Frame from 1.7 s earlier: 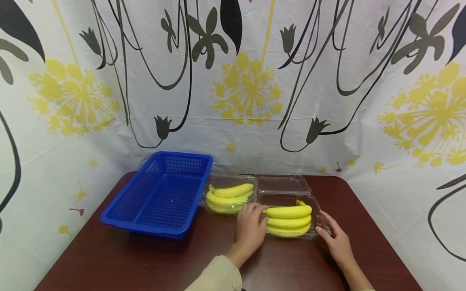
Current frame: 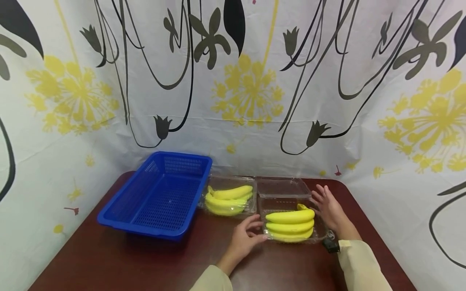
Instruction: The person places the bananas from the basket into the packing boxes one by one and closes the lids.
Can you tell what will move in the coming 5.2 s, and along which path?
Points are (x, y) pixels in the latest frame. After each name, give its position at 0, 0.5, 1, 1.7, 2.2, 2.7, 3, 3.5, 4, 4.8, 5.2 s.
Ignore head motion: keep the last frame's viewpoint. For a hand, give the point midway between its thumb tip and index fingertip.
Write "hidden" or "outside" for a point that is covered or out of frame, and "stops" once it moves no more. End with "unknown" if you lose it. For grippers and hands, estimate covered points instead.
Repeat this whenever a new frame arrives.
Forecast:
left hand: (267, 225) (268, 228) (269, 228) (268, 226) (267, 225) (267, 224) (266, 226) (267, 220) (268, 213) stops
right hand: (326, 186) (328, 189) (332, 189) (337, 191) (339, 191) (342, 196) (337, 205) (337, 220) (336, 219) (329, 218) (330, 218)

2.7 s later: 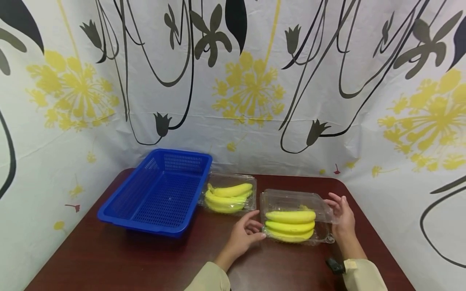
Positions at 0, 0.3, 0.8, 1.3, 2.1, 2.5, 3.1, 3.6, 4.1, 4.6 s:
clear plastic clamshell box: (296, 217) (295, 218) (294, 218) (292, 213) (288, 209) (288, 208) (288, 209) (288, 209) (288, 208) (287, 203)
left hand: (266, 222) (266, 224) (266, 218) (267, 211) (268, 212) (268, 212) (267, 213) (267, 213) (266, 211) (267, 208)
right hand: (341, 195) (336, 203) (336, 219) (335, 217) (328, 216) (328, 217) (328, 218) (327, 218) (328, 215) (321, 214)

